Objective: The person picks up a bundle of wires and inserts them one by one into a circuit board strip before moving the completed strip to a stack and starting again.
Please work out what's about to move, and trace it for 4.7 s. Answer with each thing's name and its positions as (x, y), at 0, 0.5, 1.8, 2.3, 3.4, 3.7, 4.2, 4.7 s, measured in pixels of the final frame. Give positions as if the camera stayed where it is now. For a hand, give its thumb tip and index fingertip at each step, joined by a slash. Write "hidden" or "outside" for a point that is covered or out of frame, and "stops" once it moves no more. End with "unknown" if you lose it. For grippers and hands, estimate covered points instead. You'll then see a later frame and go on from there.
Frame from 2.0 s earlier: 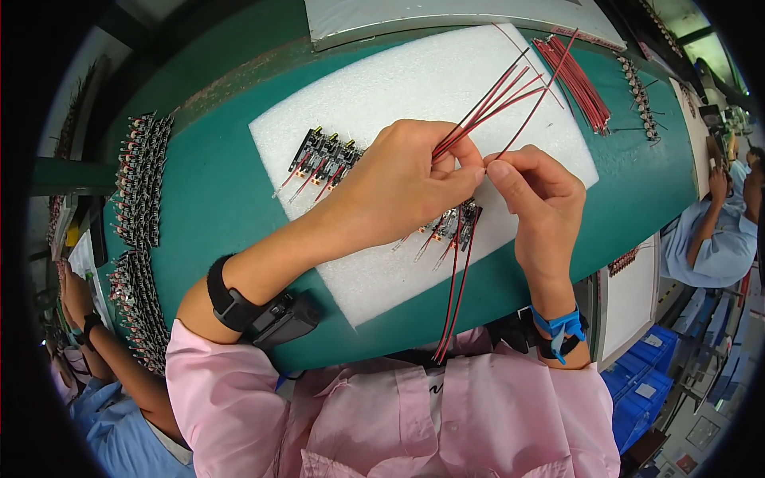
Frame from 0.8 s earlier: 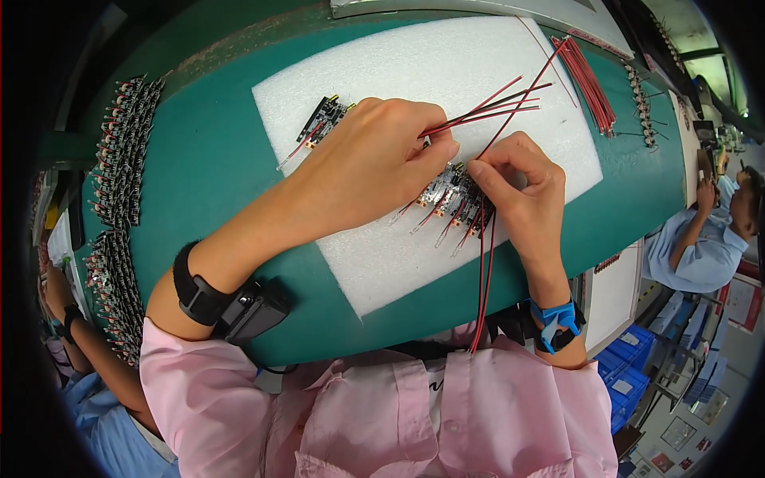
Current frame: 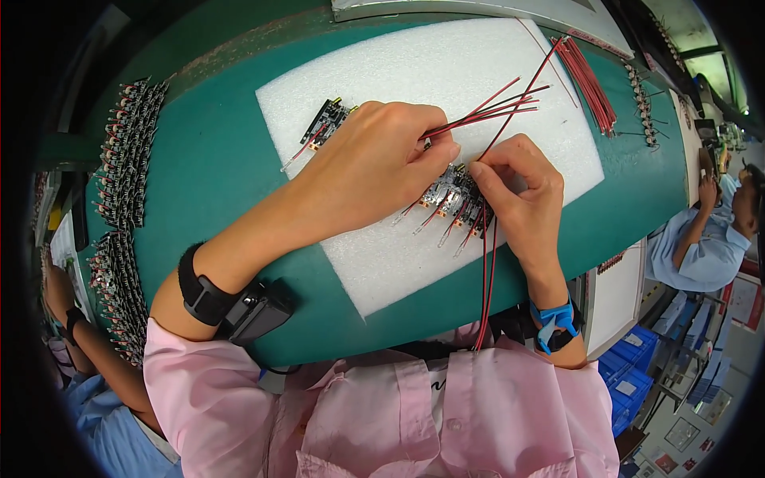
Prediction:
bundle of red and black wires: (472, 117) (468, 115) (454, 36) (488, 89) (501, 148) (489, 132) (476, 104) (469, 95)
red and black wire: (520, 102) (518, 99) (445, 251) stops
red and black wire: hidden hidden (548, 116) (546, 98) (555, 121) (536, 113) (520, 98) (513, 100)
left hand: (447, 150)/(429, 150) (449, 149)/(427, 147) (507, 64)/(511, 96) (514, 133)/(495, 144) (461, 168)/(454, 158) (453, 159)/(442, 154) (444, 127)/(430, 129) (458, 117)/(440, 116)
right hand: (476, 169)/(481, 167) (474, 170)/(480, 168) (505, 159)/(499, 166) (497, 165)/(490, 164) (484, 166)/(481, 159) (473, 168)/(472, 160) (465, 163)/(469, 162) (466, 161)/(469, 159)

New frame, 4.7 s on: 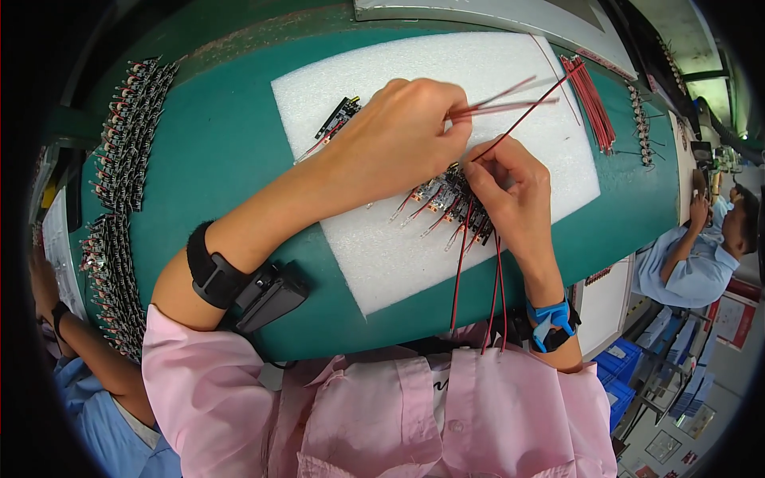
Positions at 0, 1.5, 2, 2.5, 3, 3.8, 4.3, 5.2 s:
bundle of red and black wires: (484, 108) (452, 58) (451, 59) (450, 61) (451, 64) (448, 66) (445, 61) (435, 26)
red and black wire: (524, 116) (521, 164) (515, 113) (508, 135) (503, 123) (484, 134) (463, 133) (494, 60)
left hand: (472, 128)/(454, 125) (465, 78)/(453, 111) (467, 82)/(450, 115) (465, 83)/(449, 117) (465, 85)/(449, 119) (464, 88)/(447, 122) (461, 85)/(446, 120) (466, 52)/(477, 92)
right hand: (473, 170)/(476, 168) (473, 165)/(472, 161) (472, 162)/(474, 161) (468, 162)/(468, 158) (468, 164)/(469, 160) (467, 164)/(466, 158) (467, 174)/(470, 168) (470, 118)/(469, 129)

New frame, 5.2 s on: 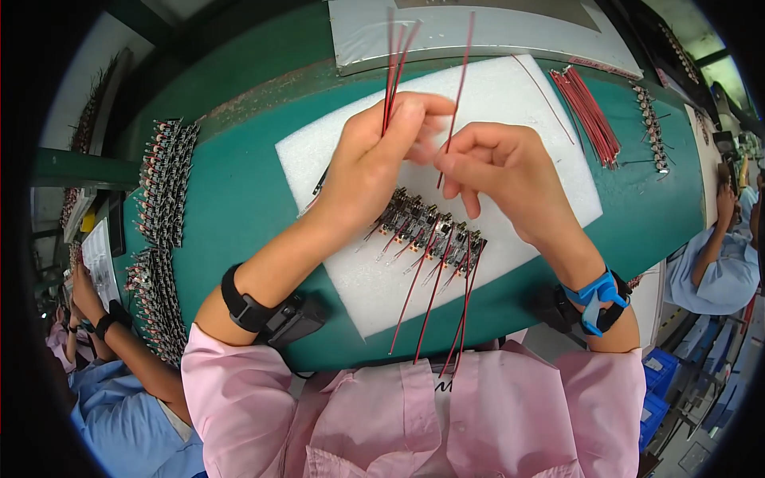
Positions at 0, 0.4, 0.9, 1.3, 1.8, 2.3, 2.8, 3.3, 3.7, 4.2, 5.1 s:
bundle of red and black wires: (392, 84) (424, 126) (445, 152) (451, 154) (404, 109) (388, 103) (389, 91) (389, 97) (386, 106) (380, 103) (395, 127)
red and black wire: (458, 102) (479, 114) (497, 99) (504, 123) (468, 120) (474, 121) (481, 127) (479, 129) (463, 132) (453, 136) (420, 278)
left hand: (421, 106)/(445, 137) (447, 175)/(441, 177) (435, 190)/(431, 192) (429, 194)/(426, 190) (424, 136)/(413, 150) (408, 108)/(414, 142) (400, 106)/(418, 140) (405, 113)/(420, 147) (406, 112)/(425, 150) (403, 111)/(422, 141) (395, 76)/(458, 100)
right hand: (439, 164)/(443, 173) (459, 146)/(461, 155) (451, 171)/(458, 175) (449, 186)/(452, 185) (442, 189)/(449, 192) (443, 189)/(454, 194) (443, 190)/(456, 196) (444, 189)/(456, 195) (441, 181)/(452, 187) (438, 185)/(449, 189) (418, 183)/(425, 184)

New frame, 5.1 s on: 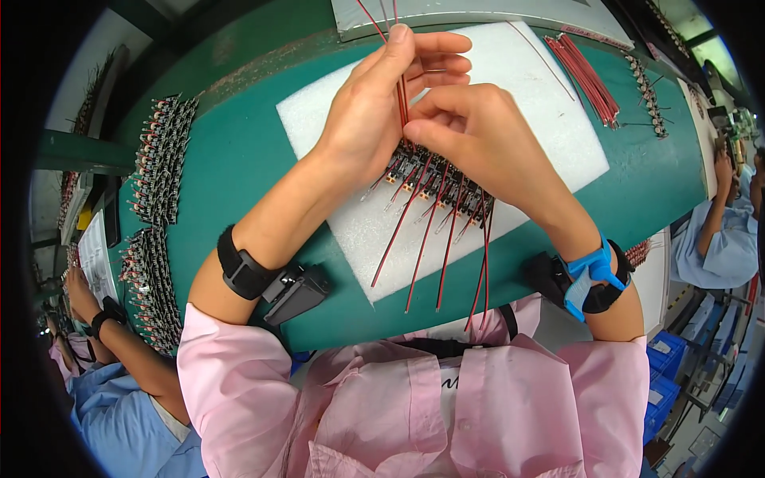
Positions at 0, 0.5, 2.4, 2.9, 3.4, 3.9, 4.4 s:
bundle of red and black wires: (399, 72) (371, 36) (393, 61) (391, 60) (398, 64) stops
red and black wire: hidden (459, 52) (455, 62) (456, 63) (451, 65) (448, 62) (447, 70)
left hand: (399, 22)/(459, 48) (403, 46)/(421, 81) (416, 92)/(403, 102) (417, 89)/(403, 99) (414, 93)/(403, 104) stops
right hand: (423, 131)/(431, 133) (438, 94)/(435, 110) (430, 132)/(442, 136) (430, 134)/(438, 135) (429, 134)/(435, 132) (431, 136)/(436, 133) (433, 139)/(437, 135)

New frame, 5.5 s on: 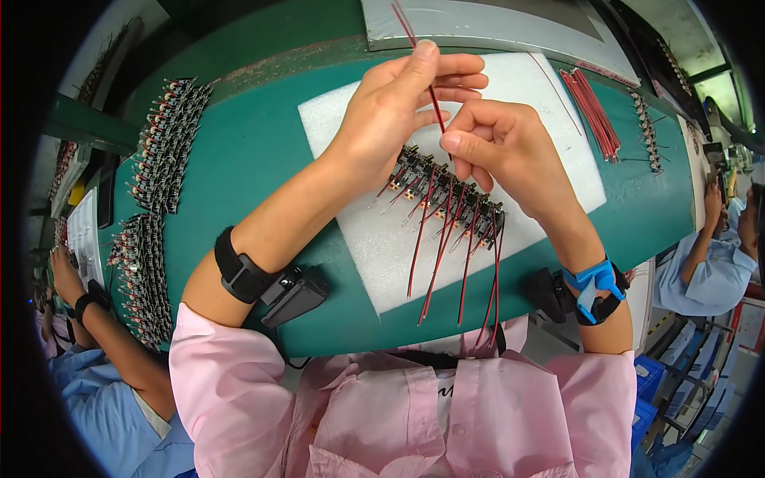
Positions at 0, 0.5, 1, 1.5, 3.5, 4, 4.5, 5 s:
bundle of red and black wires: (426, 78) (372, 28) (424, 83) (438, 93) (409, 67) (416, 70) (420, 78) (424, 78)
red and black wire: hidden (461, 63) (477, 63) (472, 81) (464, 82) (465, 85) stops
left hand: (435, 38)/(479, 68) (414, 43)/(440, 71) (440, 125)/(432, 132) (421, 136)/(412, 140) (415, 85)/(403, 103) (419, 90)/(399, 113) (414, 101)/(403, 118) (416, 102)/(408, 117)
right hand: (447, 133)/(451, 150) (456, 117)/(455, 130) (452, 106)/(453, 117) (436, 132)/(443, 141) (440, 143)/(452, 148) stops

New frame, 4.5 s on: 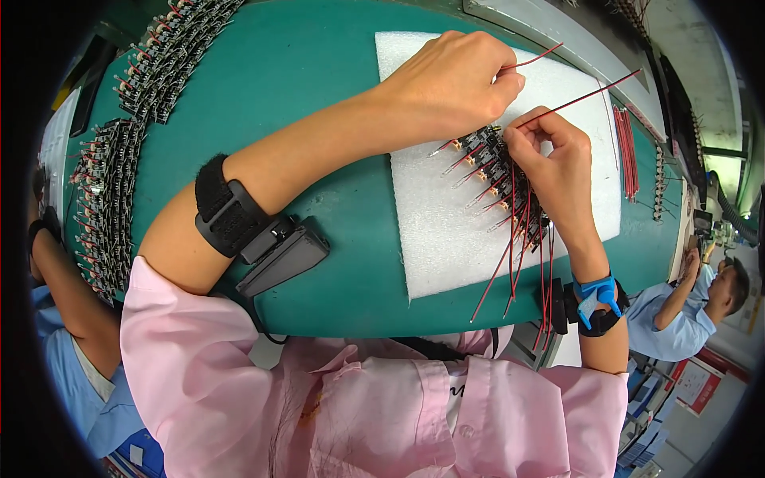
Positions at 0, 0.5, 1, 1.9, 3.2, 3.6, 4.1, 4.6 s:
bundle of red and black wires: (526, 62) (530, 64) (531, 64) (526, 49) (583, 57) (578, 67) (539, 75) (531, 66)
red and black wire: (574, 100) (575, 97) (576, 95) (523, 166) (466, 203) stops
left hand: (512, 81)/(487, 92) (515, 83)/(492, 93) (513, 82)/(486, 95) (527, 69)/(488, 85) (526, 98)/(514, 99) (516, 108)/(501, 105) (486, 87)/(471, 87) (493, 87)/(478, 89)
right hand: (511, 135)/(516, 137) (513, 133)/(517, 138) (510, 134)/(513, 136) (520, 142)/(514, 134) (540, 83)/(532, 89) (527, 102)/(530, 111) (499, 121)/(503, 131) (497, 114)/(505, 124)

